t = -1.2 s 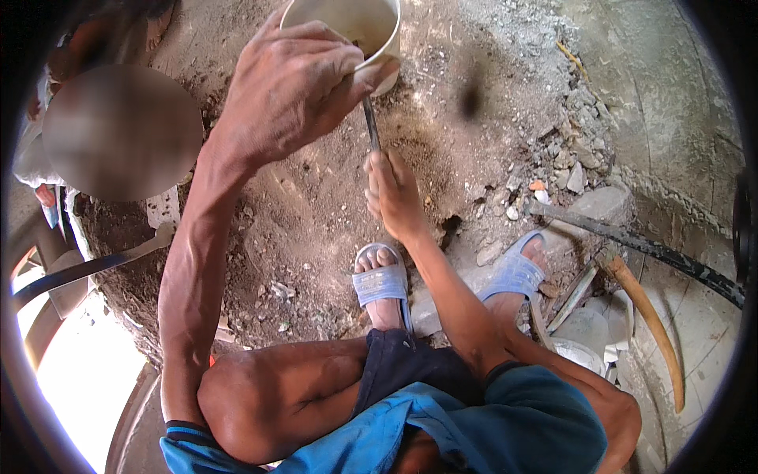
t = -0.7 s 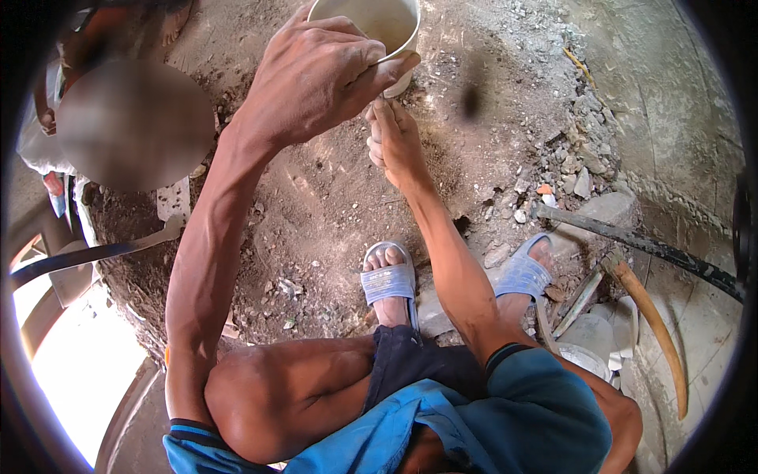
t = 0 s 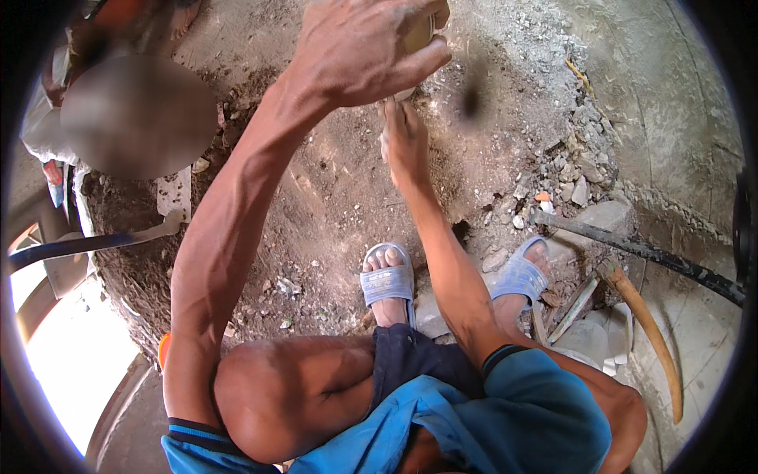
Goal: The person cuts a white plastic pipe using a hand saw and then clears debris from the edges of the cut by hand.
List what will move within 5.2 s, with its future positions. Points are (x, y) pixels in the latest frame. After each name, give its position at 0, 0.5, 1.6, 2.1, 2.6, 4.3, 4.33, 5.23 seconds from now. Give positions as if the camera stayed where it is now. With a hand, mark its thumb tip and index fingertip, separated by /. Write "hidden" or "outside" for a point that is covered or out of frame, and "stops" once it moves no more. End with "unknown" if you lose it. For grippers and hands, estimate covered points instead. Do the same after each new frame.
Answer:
thin metal hacksaw blade: (395, 114) (402, 123) hidden (391, 129) (393, 109) hidden hidden hidden
left hand: (438, 56)/(428, 23) (441, 51)/(432, 21) (448, 56)/(440, 27) (438, 50)/(430, 18) (439, 51)/(432, 25) (468, 41)/(453, 22) (465, 42)/(450, 22) (450, 64)/(441, 37)
right hand: (392, 109)/(385, 124) (407, 152)/(396, 167) (395, 115)/(384, 134) (394, 151)/(384, 163) (387, 107)/(375, 122) (406, 154)/(400, 152) (403, 156)/(398, 152) (407, 132)/(398, 140)

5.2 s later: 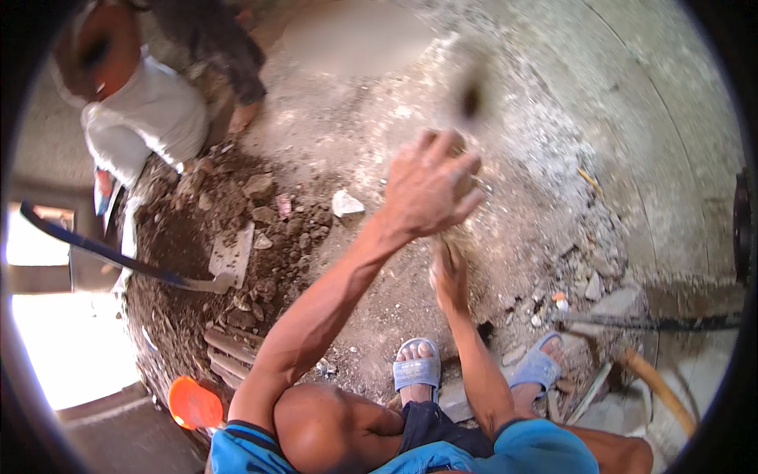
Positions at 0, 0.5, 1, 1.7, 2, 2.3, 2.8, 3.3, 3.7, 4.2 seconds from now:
thin metal hacksaw blade: hidden hidden (446, 243) (434, 232) (426, 226) (426, 225) (426, 227) (423, 222) (427, 218) (429, 235)
left hand: (475, 195)/(469, 172) (476, 192)/(466, 167) (487, 189)/(478, 170) (475, 187)/(464, 166) (473, 186)/(461, 167) (472, 182)/(464, 159) (470, 183)/(460, 163) (471, 181)/(460, 159) (475, 186)/(464, 164) (474, 184)/(466, 159)
right hand: (440, 244)/(432, 250) (433, 234)/(430, 233) (445, 240)/(440, 246) (434, 242)/(430, 250) (429, 239)/(422, 249) (428, 240)/(421, 251) (421, 242)/(416, 247) (423, 239)/(412, 242) (421, 232)/(413, 240) (434, 249)/(424, 261)

